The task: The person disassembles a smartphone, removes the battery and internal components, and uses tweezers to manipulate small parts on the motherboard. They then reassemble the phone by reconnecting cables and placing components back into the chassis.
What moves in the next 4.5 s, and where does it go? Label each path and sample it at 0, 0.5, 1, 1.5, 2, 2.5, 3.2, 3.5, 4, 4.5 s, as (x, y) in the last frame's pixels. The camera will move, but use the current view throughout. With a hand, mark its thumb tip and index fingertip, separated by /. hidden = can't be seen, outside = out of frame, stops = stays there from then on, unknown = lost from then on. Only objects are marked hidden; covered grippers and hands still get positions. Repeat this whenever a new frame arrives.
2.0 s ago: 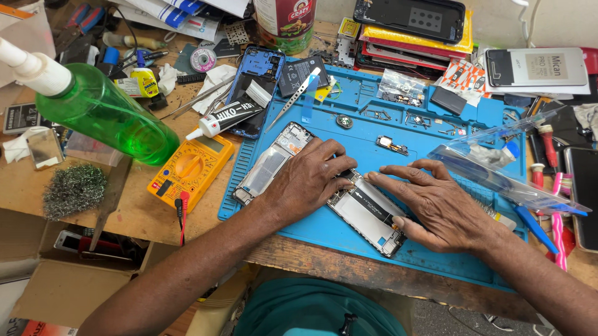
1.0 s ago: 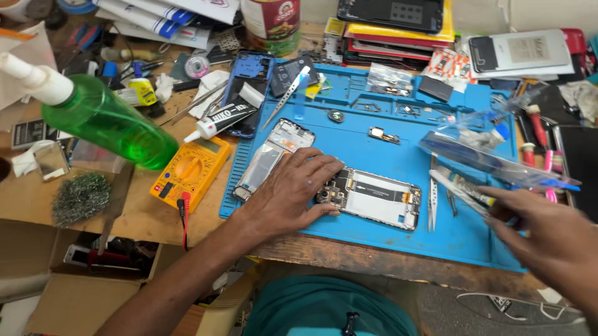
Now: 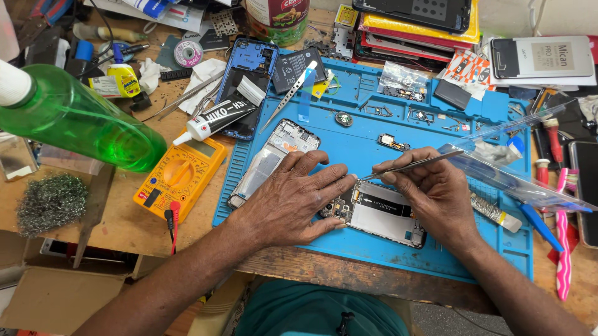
metal tweezers: (411, 165) (414, 167) (414, 169) (412, 176) (408, 179) (409, 178) (409, 177) (411, 168) (403, 176) (403, 175)

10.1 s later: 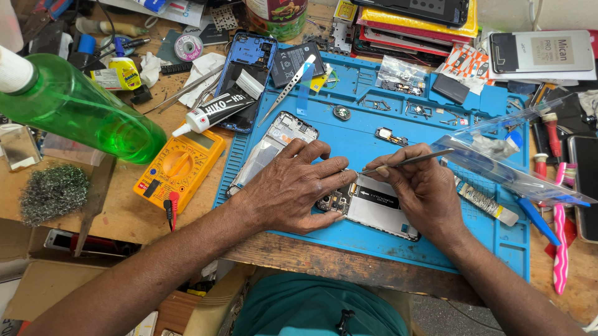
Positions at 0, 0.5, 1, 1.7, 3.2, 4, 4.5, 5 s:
metal tweezers: (408, 161) (411, 160) (411, 161) (468, 188) (471, 196) (457, 199) (456, 197) (460, 193)
left hand: (339, 218)/(351, 173) (337, 218)/(349, 175) (336, 217)/(349, 175) (338, 219)/(351, 177) (380, 239)/(399, 200) (372, 234)/(403, 208) stops
right hand: (384, 172)/(390, 163) (388, 170)/(394, 162) (389, 170)/(393, 162) (440, 196)/(453, 187) (440, 202)/(453, 193) (431, 206)/(443, 196) (431, 204)/(441, 193) (431, 201)/(441, 190)

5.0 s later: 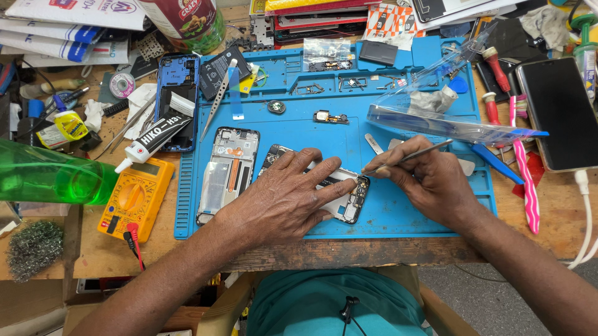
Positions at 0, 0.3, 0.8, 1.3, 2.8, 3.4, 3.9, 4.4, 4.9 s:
open smartphone chassis with black flex cable: (322, 186) (321, 186) (320, 187) (320, 189) (323, 186) (322, 182) (329, 185) (349, 195) (354, 187)
metal tweezers: (408, 157) (403, 163) (402, 166) (406, 165) (422, 191) (454, 210) stops
left hand: (328, 218)/(353, 184) (328, 218)/(353, 182) (325, 222)/(341, 177) (325, 223)/(344, 180) (322, 201)/(348, 185) (326, 210)/(343, 181) (317, 209)/(341, 156) (356, 173)/(363, 146) (346, 152)/(346, 146)
right hand: (385, 172)/(390, 158) (384, 174)/(391, 162) (381, 175)/(388, 164) (382, 178)/(387, 165) (412, 222)/(413, 197) (371, 216)/(361, 186) (350, 230)/(370, 177) (374, 170)/(384, 123) (354, 158)/(368, 118)

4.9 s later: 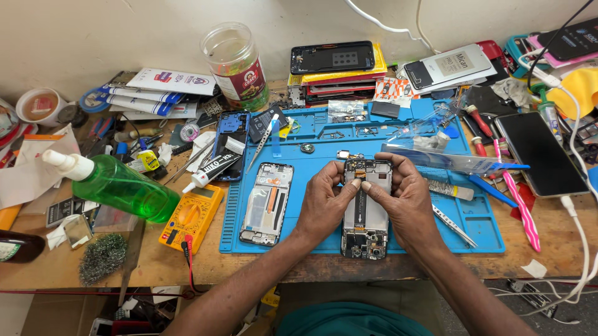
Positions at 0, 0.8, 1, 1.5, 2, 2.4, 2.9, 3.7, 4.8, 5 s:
open smartphone chassis with black flex cable: (366, 209) (365, 211) (363, 210) (365, 212) (365, 210) (366, 211) (363, 212) (361, 210) (358, 216) (356, 216)
right hand: (365, 184)/(374, 156) (363, 182)/(371, 160) (363, 182)/(368, 159) (365, 179)/(370, 157) (362, 182)/(370, 153) (363, 180)/(368, 158) (363, 180)/(367, 161) (368, 173)/(370, 151) (359, 180)/(357, 173) (359, 181)/(358, 174)

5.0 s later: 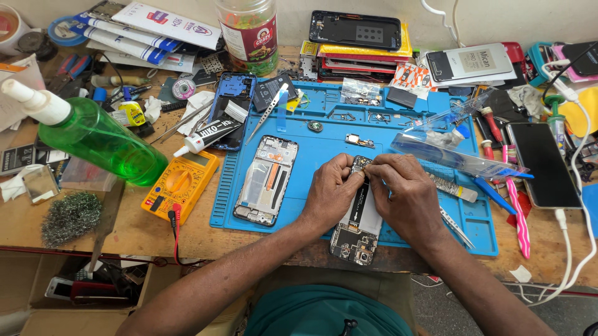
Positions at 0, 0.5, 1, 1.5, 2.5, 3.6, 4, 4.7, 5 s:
open smartphone chassis with black flex cable: (360, 212) (357, 210) (357, 211) (357, 209) (373, 194) (367, 227) (366, 227) (365, 224) (364, 233)
left hand: (363, 172)/(359, 178) (364, 172)/(363, 173) (361, 172)/(364, 172) (361, 170)/(360, 174) (332, 173)/(335, 157) (338, 184)/(339, 182) (338, 182)/(339, 182) (339, 190)/(345, 173) (344, 200)/(353, 183)
right hand: (369, 176)/(370, 169) (370, 176)/(367, 167) (372, 175)/(368, 168) (376, 187)/(371, 170) (426, 199)/(423, 179) (359, 192)/(362, 161) (358, 193)/(363, 162) (362, 190)/(365, 163) (353, 196)/(348, 183)

